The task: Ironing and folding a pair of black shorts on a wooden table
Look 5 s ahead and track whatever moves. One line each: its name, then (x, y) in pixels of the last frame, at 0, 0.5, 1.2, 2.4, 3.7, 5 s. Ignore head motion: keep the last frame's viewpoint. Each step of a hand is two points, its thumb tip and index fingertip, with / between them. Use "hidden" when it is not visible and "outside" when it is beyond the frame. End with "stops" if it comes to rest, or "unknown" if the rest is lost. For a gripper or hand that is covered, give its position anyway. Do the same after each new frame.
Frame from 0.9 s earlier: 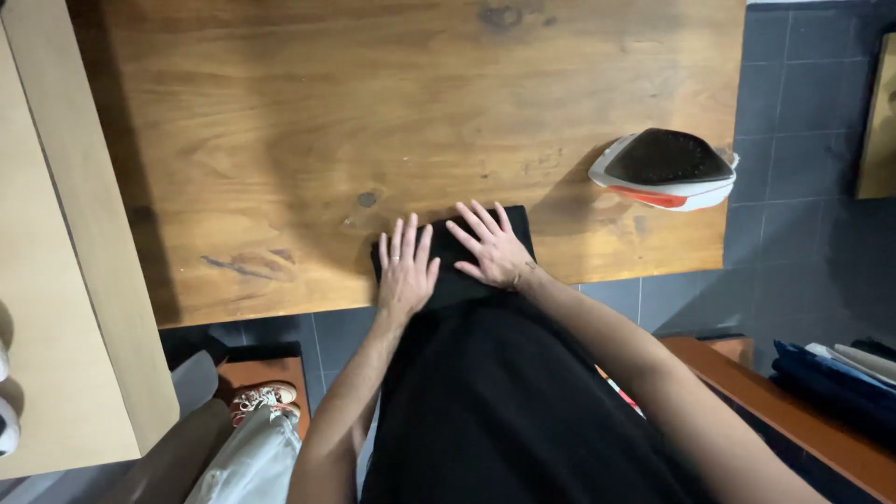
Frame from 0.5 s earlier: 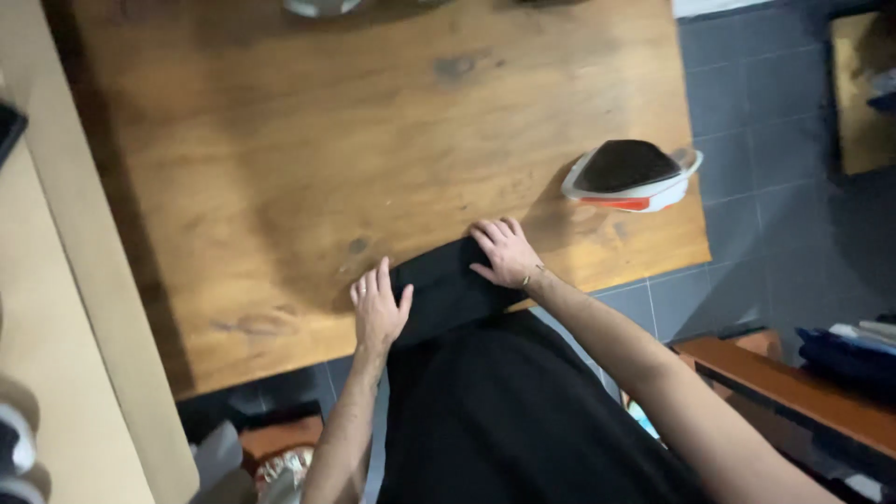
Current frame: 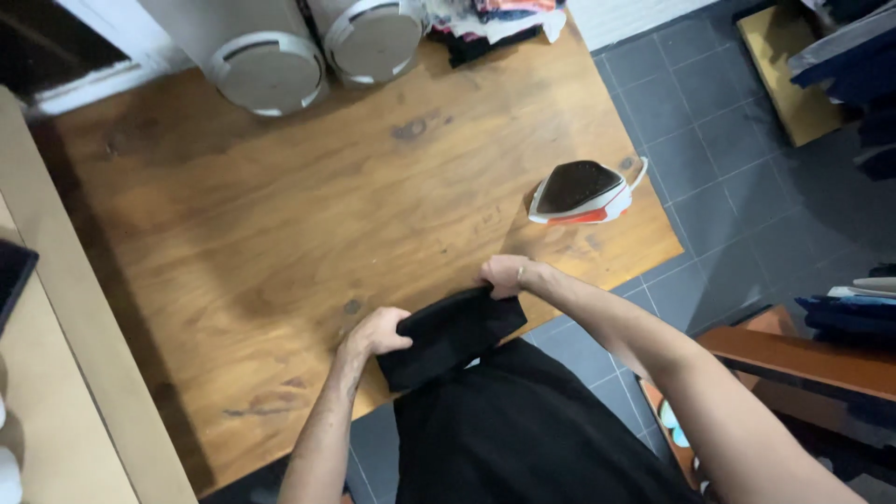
folded black shorts: (449, 336) (451, 243) (438, 264) (439, 289) outside outside
left hand: (413, 343)/(413, 330) (387, 265)/(397, 247) (416, 326)/(411, 330) (404, 323)/(392, 320) outside (506, 110)/(488, 88)
right hand: (492, 297)/(486, 289) (506, 241)/(501, 225) (501, 284)/(492, 266) (443, 236)/(435, 215) outside (719, 116)/(713, 108)

